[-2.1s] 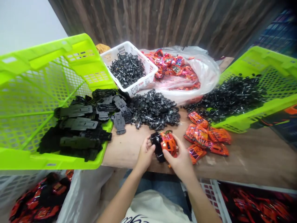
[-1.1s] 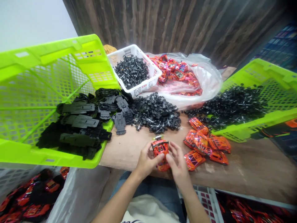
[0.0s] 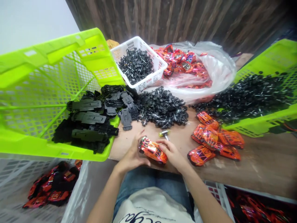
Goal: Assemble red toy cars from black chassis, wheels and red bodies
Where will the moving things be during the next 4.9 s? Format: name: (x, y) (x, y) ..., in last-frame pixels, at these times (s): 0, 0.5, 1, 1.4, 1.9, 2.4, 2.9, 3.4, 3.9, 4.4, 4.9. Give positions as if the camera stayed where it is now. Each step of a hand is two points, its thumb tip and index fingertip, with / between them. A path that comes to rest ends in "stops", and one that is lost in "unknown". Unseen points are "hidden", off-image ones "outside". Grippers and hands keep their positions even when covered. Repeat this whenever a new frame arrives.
red toy car body: (153, 150) (149, 146) (149, 151) (149, 145) (149, 145) (153, 145) (152, 139) (165, 149) (168, 150) (213, 157) (252, 164)
black car chassis: hidden (148, 151) (150, 156) (152, 147) (151, 146) (153, 142) (154, 138) hidden hidden hidden hidden
small black-handled hammer: (166, 137) (166, 137) (166, 137) (174, 151) (174, 167) (178, 156) stops
black car chassis: (126, 119) (126, 119) (126, 119) (126, 119) (126, 119) (126, 119) (126, 119) (126, 119) (126, 119) (126, 119) (138, 128)
left hand: (152, 157)/(149, 138) (150, 151)/(148, 146) (153, 152)/(148, 152) (150, 141)/(146, 140) (149, 141)/(147, 137) (157, 148)/(151, 135) (158, 141)/(149, 128) (158, 151)/(165, 143) (156, 150)/(168, 142) (144, 129)/(141, 118) (126, 116)/(120, 105)
right hand: (159, 145)/(156, 142) (156, 150)/(152, 151) (158, 139)/(158, 147) (172, 153)/(175, 153) (180, 177)/(177, 184) (159, 152)/(157, 143) (159, 153)/(155, 142) (167, 151)/(164, 143) (171, 152)/(167, 144) unknown

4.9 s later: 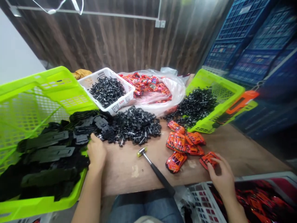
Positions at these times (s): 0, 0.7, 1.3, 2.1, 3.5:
black car chassis: (112, 154) (133, 164) (112, 170) (124, 172) (124, 156)
axle with black wheels: hidden hidden (135, 172) (128, 163) (119, 152)
left hand: (100, 144)/(92, 134) (138, 161)/(132, 154) (116, 168)/(111, 162) (131, 171)/(131, 169) (127, 155)/(122, 153)
right hand: (209, 163)/(210, 159) (190, 117)/(189, 117) (131, 163)/(128, 164) (132, 167)/(128, 162) (142, 143)/(143, 145)

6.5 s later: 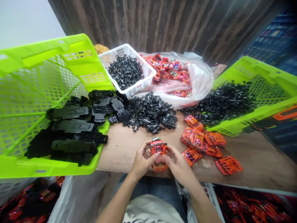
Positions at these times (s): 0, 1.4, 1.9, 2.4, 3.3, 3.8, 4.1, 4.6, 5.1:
small black-handled hammer: (155, 139) (155, 139) (155, 139) (155, 139) (155, 139) (155, 139) (155, 139) (155, 139) (171, 161)
black car chassis: hidden hidden hidden hidden hidden hidden hidden (145, 163) (144, 155)
red toy car body: (159, 154) (147, 158) (143, 158) (142, 156) (141, 155) (140, 155) (142, 157) stops
left hand: (160, 154)/(156, 144) (148, 153)/(147, 153) (141, 164)/(140, 153) (143, 158)/(142, 154) (139, 162)/(144, 159) (140, 160)/(141, 155) (141, 159)/(142, 158) (147, 160)/(144, 155) (141, 150)/(139, 148)

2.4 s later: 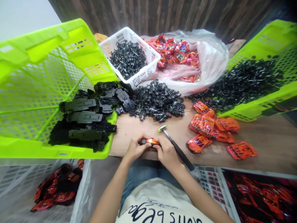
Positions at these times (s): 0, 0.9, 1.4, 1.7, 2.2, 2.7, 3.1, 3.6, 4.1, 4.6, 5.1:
red toy car body: (242, 151) (242, 151) (242, 151) (242, 151) (242, 151) (242, 151) (242, 151) (242, 151) (242, 151) (242, 151) (237, 142)
small black-handled hammer: (177, 148) (177, 148) (177, 148) (177, 148) (177, 148) (179, 146) (174, 157) (166, 131) stops
black car chassis: hidden hidden hidden hidden (153, 148) (152, 141) (152, 141) hidden hidden hidden (206, 132)
red toy car body: (150, 142) (149, 141) (148, 142) (149, 143) (150, 142) (151, 143) (151, 142) (160, 138) (156, 138) (168, 143) (205, 133)
left hand: (151, 144)/(150, 141) (148, 147)/(152, 145) (148, 146)/(149, 141) (149, 145)/(150, 144) (155, 146)/(152, 142) (149, 137)/(146, 135) (148, 137)/(145, 134) (155, 142)/(162, 133) (153, 142)/(152, 134) (163, 145)/(168, 139) (217, 123)/(210, 124)
right hand: (156, 144)/(154, 142) (155, 148)/(151, 141) (155, 148)/(150, 143) (157, 146)/(151, 146) (157, 132)/(158, 138) (183, 156)/(182, 157) (180, 168)/(177, 174) (162, 140)/(159, 131) (172, 141)/(171, 131) (169, 149)/(169, 137) (243, 137)/(251, 140)

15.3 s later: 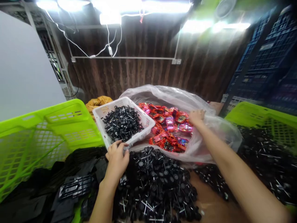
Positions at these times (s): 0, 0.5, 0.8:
plastic bag of red car bodies: (179, 127) (182, 128) (187, 129)
left hand: (126, 150)/(128, 146) (108, 176)/(114, 168) (115, 202)/(109, 186)

